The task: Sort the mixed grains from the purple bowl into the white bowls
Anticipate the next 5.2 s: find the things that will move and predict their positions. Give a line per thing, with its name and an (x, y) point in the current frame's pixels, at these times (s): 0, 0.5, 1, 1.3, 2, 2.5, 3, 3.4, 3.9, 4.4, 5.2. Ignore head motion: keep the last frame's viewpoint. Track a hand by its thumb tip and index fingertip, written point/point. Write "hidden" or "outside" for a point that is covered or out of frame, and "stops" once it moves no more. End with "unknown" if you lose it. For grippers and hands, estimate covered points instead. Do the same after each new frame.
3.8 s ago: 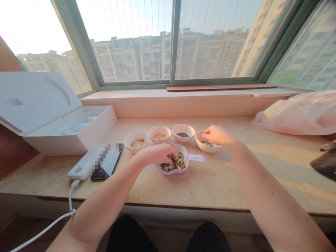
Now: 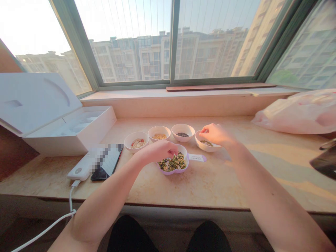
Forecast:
small yellow grain: (175, 154) (159, 133) hidden hidden hidden hidden hidden hidden hidden hidden hidden
small yellow grain: hidden hidden hidden (169, 157) (173, 140) (174, 138) (160, 134) hidden hidden hidden hidden
small black bean: hidden hidden hidden hidden hidden hidden hidden (165, 149) (175, 135) (183, 130) hidden
left hand: (169, 155)/(174, 159) (157, 136)/(163, 136) (161, 137)/(165, 138) (159, 137)/(164, 138) (170, 134)/(173, 135) (174, 137)/(176, 139) (159, 133)/(159, 138) (160, 134)/(161, 138) (163, 138)/(166, 143) (164, 153)/(170, 157) (168, 148)/(176, 152)
right hand: (201, 136)/(201, 138) (173, 155)/(170, 156) (174, 160)/(170, 161) (173, 159)/(169, 163) (172, 142)/(179, 139) (174, 137)/(179, 134) (172, 149)/(169, 155) (170, 151)/(168, 156) (177, 137)/(178, 138) (186, 132)/(183, 133) (186, 131)/(180, 130)

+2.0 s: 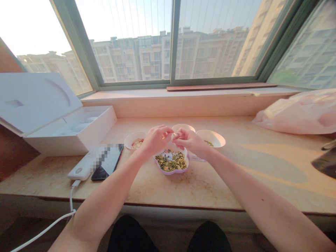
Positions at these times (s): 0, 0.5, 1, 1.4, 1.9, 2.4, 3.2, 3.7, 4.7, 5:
small yellow grain: (173, 140) (174, 138) (160, 134) hidden hidden hidden hidden hidden hidden hidden
small black bean: hidden hidden hidden (166, 149) (176, 135) (184, 130) hidden hidden hidden hidden
small black bean: hidden hidden hidden hidden hidden hidden (178, 148) (175, 138) (183, 131) hidden
left hand: (170, 135)/(174, 135) (174, 137)/(177, 139) (159, 133)/(159, 138) (160, 134)/(162, 138) (164, 138)/(167, 144) (164, 154)/(170, 157) (169, 148)/(176, 152) (174, 138)/(178, 137) (166, 152)/(171, 159) (167, 146)/(173, 150)
right hand: (173, 142)/(180, 139) (174, 137)/(179, 134) (173, 149)/(169, 155) (171, 151)/(168, 156) (178, 137)/(178, 138) (186, 132)/(183, 133) (187, 131)/(181, 130) (171, 137)/(172, 143) (185, 133)/(180, 131) (183, 134)/(178, 133)

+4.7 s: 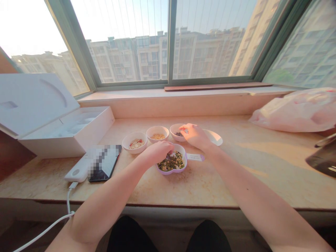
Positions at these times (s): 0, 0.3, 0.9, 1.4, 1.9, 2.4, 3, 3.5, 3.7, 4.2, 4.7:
small green bean: hidden (173, 146) (172, 137) (194, 129) (205, 139) hidden hidden hidden hidden hidden hidden
small green bean: hidden hidden hidden hidden hidden hidden (174, 136) (174, 138) (181, 134) (198, 132) hidden
left hand: (164, 152)/(169, 159) (165, 146)/(171, 150) (170, 135)/(173, 136) (169, 151)/(172, 155) (167, 153)/(173, 158) (167, 153)/(174, 157) (171, 138)/(176, 134) (173, 139)/(178, 135) (167, 143)/(174, 143) (171, 154)/(172, 160) (169, 154)/(171, 162)
right hand: (182, 132)/(178, 131) (180, 133)/(176, 133) (170, 136)/(170, 141) (195, 131)/(194, 132) (206, 142)/(206, 142) (204, 142)/(203, 143) (186, 128)/(185, 131) (173, 138)/(177, 144) (180, 134)/(182, 136) (198, 134)/(201, 137) (201, 136)/(201, 137)

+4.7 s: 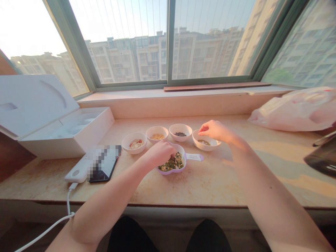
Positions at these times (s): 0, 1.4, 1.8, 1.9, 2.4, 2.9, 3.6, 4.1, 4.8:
small green bean: hidden (173, 138) (176, 134) (182, 131) (198, 135) hidden hidden hidden hidden
small yellow grain: hidden hidden hidden hidden hidden hidden (173, 155) (175, 146) (160, 135)
left hand: (169, 154)/(170, 162) (174, 136)/(173, 137) (172, 145)/(174, 142) (171, 152)/(171, 150) (176, 164)/(178, 166) (172, 157)/(175, 162) (170, 156)/(176, 159) (170, 146)/(174, 151) (159, 136)/(159, 141)
right hand: (201, 136)/(201, 137) (172, 135)/(173, 141) (176, 134)/(178, 137) (182, 131)/(183, 134) (198, 137)/(199, 139) (199, 142)/(200, 142) (197, 136)/(196, 137) (192, 133)/(191, 134) (168, 164)/(166, 165)

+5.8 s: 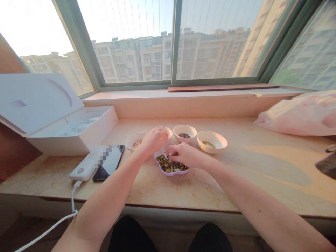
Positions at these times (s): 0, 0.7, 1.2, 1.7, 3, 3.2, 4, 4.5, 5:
small black bean: hidden hidden hidden hidden hidden hidden hidden (168, 153) (184, 132)
left hand: (166, 137)/(166, 144) (165, 136)/(167, 141) (174, 160)/(176, 160) (171, 159)/(175, 164) (161, 138)/(161, 143) (162, 138)/(162, 143) (166, 137)/(164, 144) (166, 137)/(164, 144) (167, 140)/(174, 141)
right hand: (171, 159)/(167, 161) (176, 153)/(170, 151) (202, 137)/(198, 137) (202, 140)/(200, 139) (167, 171)/(160, 166) (165, 168)/(161, 165) (169, 161)/(162, 162) (168, 154)/(164, 155) (185, 133)/(183, 132)

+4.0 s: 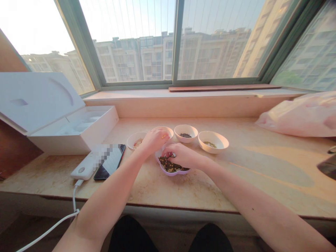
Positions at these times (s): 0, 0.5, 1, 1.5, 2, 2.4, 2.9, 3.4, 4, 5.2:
small black bean: hidden (169, 152) (185, 132) (186, 132) hidden hidden hidden hidden hidden hidden
small green bean: hidden hidden hidden hidden hidden hidden (180, 146) (179, 140) (197, 130) hidden
left hand: (167, 136)/(165, 144) (167, 137)/(165, 144) (168, 140)/(175, 141) (174, 165)/(175, 164) (171, 157)/(177, 162) (173, 155)/(178, 161) (171, 149)/(185, 150) (174, 141)/(186, 133) (180, 164)/(180, 157) (177, 160)/(176, 161)
right hand: (170, 160)/(163, 162) (169, 154)/(165, 155) (186, 133)/(184, 132) (188, 133)/(184, 131) (187, 134)/(183, 133) (186, 134)/(182, 134) (186, 134)/(183, 133) (179, 141)/(177, 144) (196, 129)/(198, 137) (204, 138)/(203, 139)

